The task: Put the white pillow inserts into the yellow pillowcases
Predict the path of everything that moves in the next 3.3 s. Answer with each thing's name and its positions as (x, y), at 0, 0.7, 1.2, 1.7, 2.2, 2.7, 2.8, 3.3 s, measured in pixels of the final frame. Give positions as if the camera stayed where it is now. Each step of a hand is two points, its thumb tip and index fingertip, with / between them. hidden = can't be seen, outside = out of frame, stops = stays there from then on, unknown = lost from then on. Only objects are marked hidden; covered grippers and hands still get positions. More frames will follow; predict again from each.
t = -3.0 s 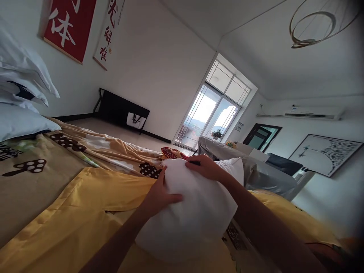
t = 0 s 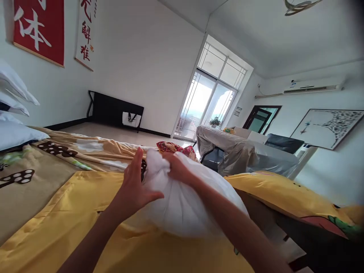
white pillow insert: (191, 199) (182, 191) (184, 193) (195, 195) (191, 196) (185, 194) stops
left hand: (160, 190)/(141, 150) (138, 169)/(137, 172) (141, 180)/(143, 176) (131, 177)/(136, 162) unknown
right hand: (165, 169)/(164, 169) (146, 203)/(149, 173) (146, 196)/(142, 167) (177, 177)/(179, 181) (158, 183)/(160, 187) (149, 180)/(144, 176) (151, 178)/(151, 179) (146, 195)/(146, 196)

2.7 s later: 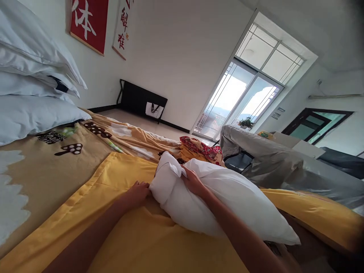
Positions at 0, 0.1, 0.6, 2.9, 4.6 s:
white pillow insert: (219, 199) (221, 198) (218, 198) (221, 202) (238, 214)
yellow pillowcase: (134, 227) (134, 227) (134, 227) (140, 247) (165, 252)
left hand: (147, 199)/(151, 200) (144, 195)/(152, 192) (144, 183)/(151, 180) (167, 200)/(157, 210) (186, 214)/(175, 212)
right hand: (179, 174)/(174, 169) (182, 173)/(181, 174) (174, 188)/(174, 189) (163, 217)/(159, 218) (179, 227)/(173, 218)

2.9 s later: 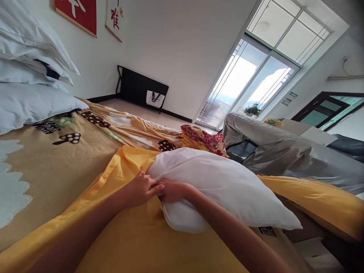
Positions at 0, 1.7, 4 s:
white pillow insert: (219, 188) (235, 200) (233, 222)
yellow pillowcase: (136, 227) (158, 229) (125, 227)
left hand: (163, 186)/(155, 195) (182, 199)/(172, 197) (153, 160)/(154, 160)
right hand: (160, 201)/(157, 203) (175, 210)/(170, 202) (171, 183)/(170, 180)

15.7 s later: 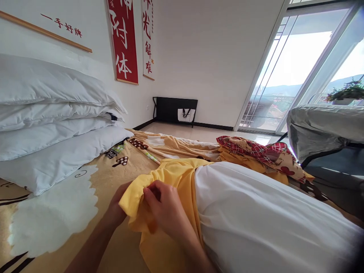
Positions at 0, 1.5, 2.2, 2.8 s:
yellow pillowcase: (165, 209) (169, 212) (159, 215) (150, 217)
right hand: (148, 186)/(147, 197) (146, 186)/(148, 194) (158, 162)/(152, 161) (155, 175)/(156, 177)

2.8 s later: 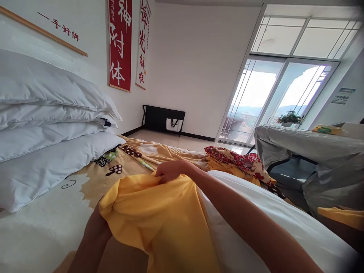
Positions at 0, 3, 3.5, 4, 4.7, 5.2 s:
yellow pillowcase: (165, 220) (171, 233) (167, 230) (161, 226) (152, 231) (148, 230)
right hand: (164, 181)/(166, 182) (192, 216)/(188, 207) (187, 246)/(183, 237) (174, 220)/(173, 225) (166, 237)/(153, 242) (157, 256)/(147, 238)

